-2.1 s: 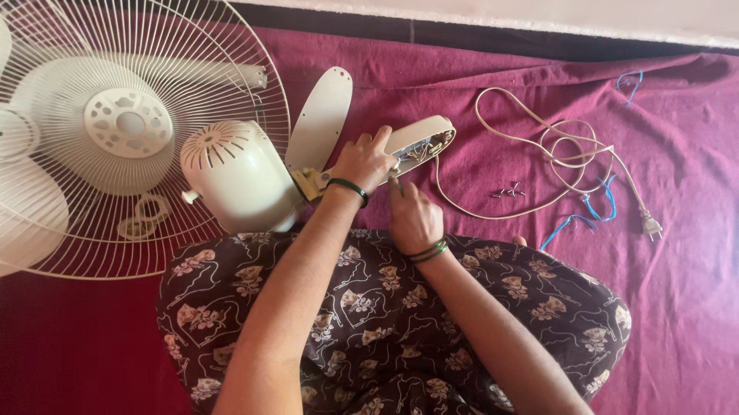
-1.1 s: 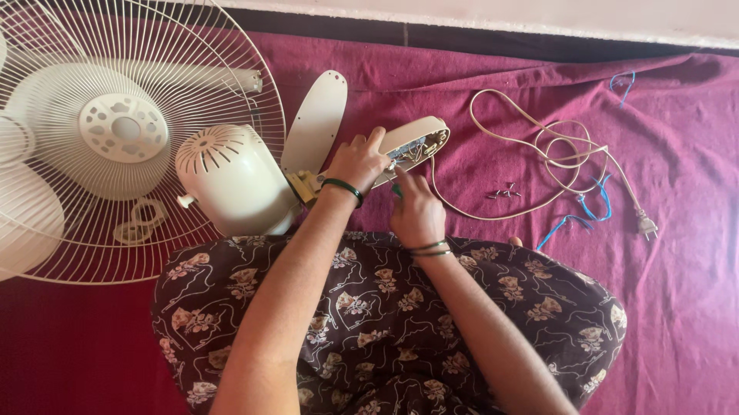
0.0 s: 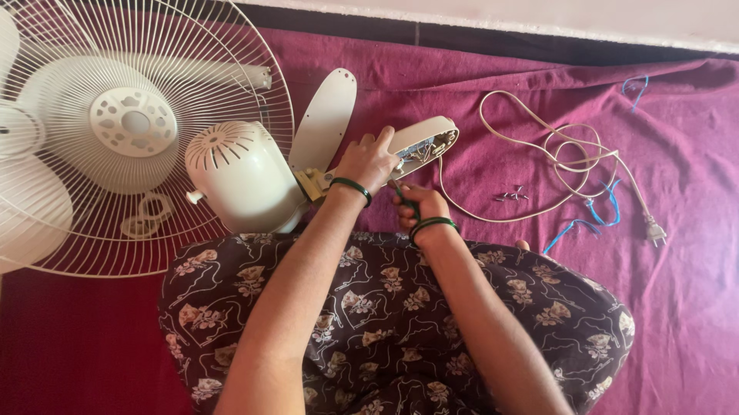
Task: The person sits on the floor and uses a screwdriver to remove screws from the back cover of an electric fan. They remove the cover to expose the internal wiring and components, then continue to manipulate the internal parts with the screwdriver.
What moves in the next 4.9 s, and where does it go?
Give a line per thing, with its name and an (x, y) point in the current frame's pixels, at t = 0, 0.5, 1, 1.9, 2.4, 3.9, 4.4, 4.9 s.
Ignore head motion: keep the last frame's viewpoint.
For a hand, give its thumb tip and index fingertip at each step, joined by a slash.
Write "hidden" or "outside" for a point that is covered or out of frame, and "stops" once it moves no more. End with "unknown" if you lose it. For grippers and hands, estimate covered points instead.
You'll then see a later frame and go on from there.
green-handled screwdriver: (405, 199) (407, 197) (402, 190) (403, 185) (411, 200) (444, 159) stops
left hand: (386, 163)/(387, 165) (385, 163)/(387, 164) (385, 164)/(386, 166) (387, 163)/(387, 164) (382, 164)/(394, 163) (378, 196)/(380, 180) (378, 185)/(379, 170) (382, 185)/(384, 173)
right hand: (400, 194)/(395, 186) (402, 192)/(397, 184) (396, 194)/(394, 185) (397, 191)/(396, 183) (401, 204)/(401, 180) (439, 169)/(443, 139) stops

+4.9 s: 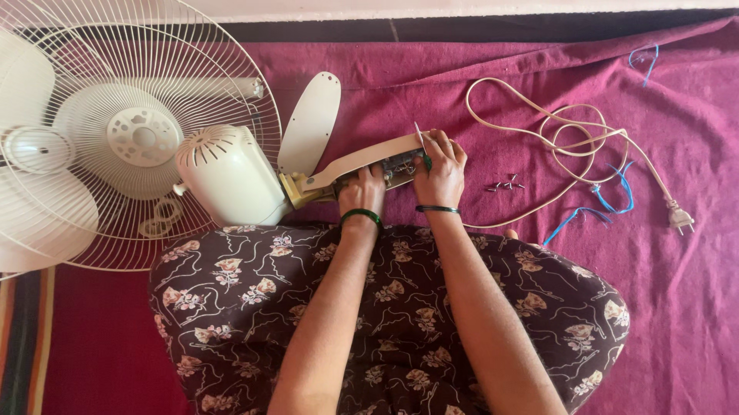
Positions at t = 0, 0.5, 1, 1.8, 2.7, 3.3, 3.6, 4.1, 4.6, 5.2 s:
green-handled screwdriver: (425, 153) (427, 151) (428, 150) (442, 180) (382, 191) stops
left hand: (367, 182)/(368, 169) (372, 186)/(367, 162) (368, 181)/(366, 169) (360, 174)/(363, 144) (362, 172)/(360, 149) (356, 170)/(360, 149) stops
right hand: (420, 163)/(421, 134) (423, 161)/(424, 133) (424, 161)/(425, 132) (433, 178)/(436, 167) (383, 201)/(381, 182) stops

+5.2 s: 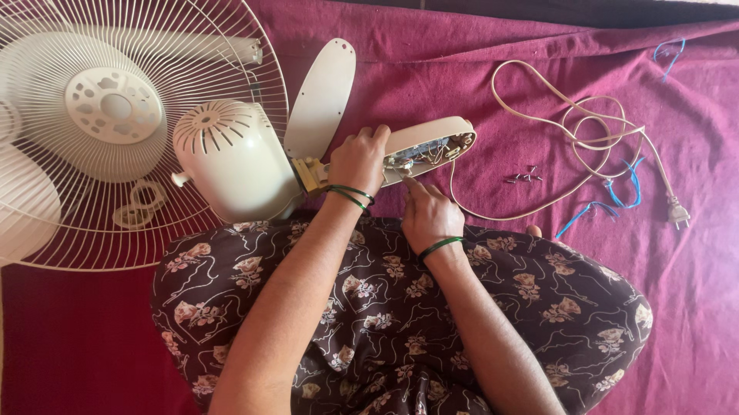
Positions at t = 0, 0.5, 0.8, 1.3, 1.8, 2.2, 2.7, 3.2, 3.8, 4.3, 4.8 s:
green-handled screwdriver: (408, 182) (405, 176) (410, 196) (395, 177) (404, 197) (409, 202) (403, 189) (401, 195) (398, 185) (408, 193) (404, 199)
left hand: (376, 157)/(381, 137) (378, 151)/(381, 136) (376, 153)/(382, 138) (379, 151)/(381, 137) (375, 156)/(390, 128) (393, 176)/(405, 173) (395, 169)/(392, 168) (391, 165)/(416, 160) (393, 167)/(393, 166) (391, 167)/(392, 166) (394, 169)/(400, 168)

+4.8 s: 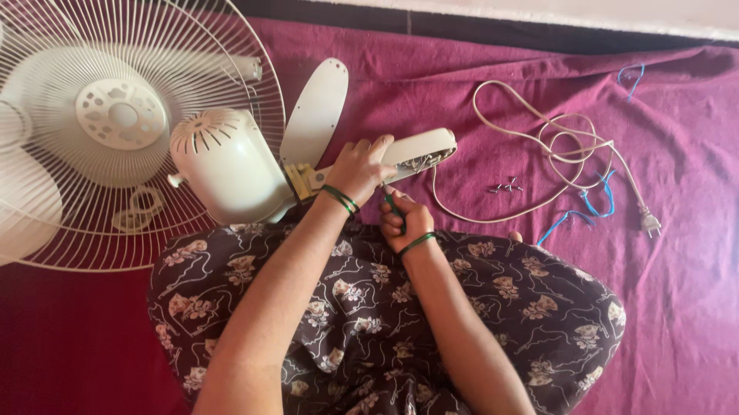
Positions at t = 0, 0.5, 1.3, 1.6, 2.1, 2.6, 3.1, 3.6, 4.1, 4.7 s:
green-handled screwdriver: (393, 204) (389, 199) (389, 197) (387, 185) (393, 191) (393, 200) (390, 195) (391, 193) (385, 186) (389, 179)
left hand: (384, 175)/(389, 174) (381, 172)/(392, 169) (379, 172)/(378, 172) (379, 168)/(378, 169) (376, 170)/(376, 170) (379, 167)/(379, 167) (378, 167)/(377, 168) (377, 165)/(383, 164) stops
right hand: (393, 190)/(384, 184) (391, 193)/(385, 189) (392, 188)/(382, 184) (398, 195)/(399, 189) (387, 191)/(392, 182) (395, 186)/(391, 185) (393, 184)/(382, 182) (397, 185)/(384, 181) stops

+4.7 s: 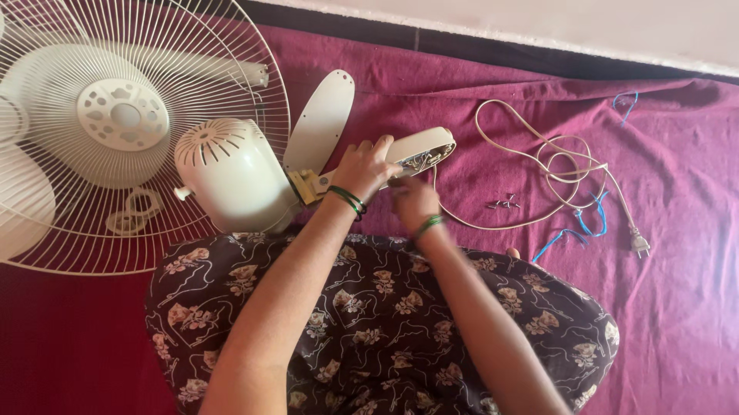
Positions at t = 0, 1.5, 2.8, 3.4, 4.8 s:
green-handled screwdriver: (396, 188) (396, 211) (392, 209) (406, 211) (398, 191)
left hand: (389, 172)/(390, 171) (386, 171)/(396, 166) (387, 169)/(396, 164) (389, 167)/(398, 164) (381, 165)/(388, 138)
right hand: (395, 195)/(394, 187) (389, 192)/(385, 185) (385, 185)/(377, 185) (396, 184)/(384, 188) (400, 197)/(397, 181)

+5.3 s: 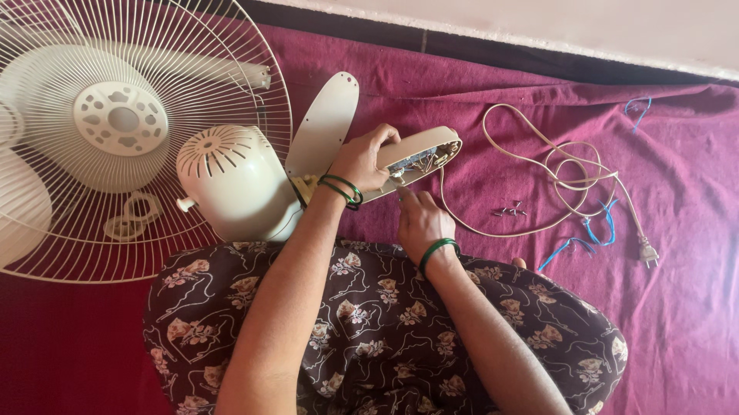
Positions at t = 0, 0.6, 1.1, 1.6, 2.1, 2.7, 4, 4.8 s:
green-handled screwdriver: (401, 194) (401, 189) (401, 189) (401, 189) (400, 189) (394, 189) (408, 202) (424, 206)
left hand: (385, 169)/(392, 142) (384, 168)/(392, 140) (385, 168)/(392, 141) (385, 170)/(391, 141) (383, 168)/(391, 141) (388, 178)/(391, 143) (383, 173)/(383, 154) (390, 174)/(394, 161)
right hand: (403, 206)/(401, 188) (399, 208)/(400, 188) (399, 208)/(399, 187) (398, 209)/(399, 187) (403, 211)/(399, 188) (400, 215)/(397, 182) (410, 212)/(404, 195) (423, 205)/(422, 197)

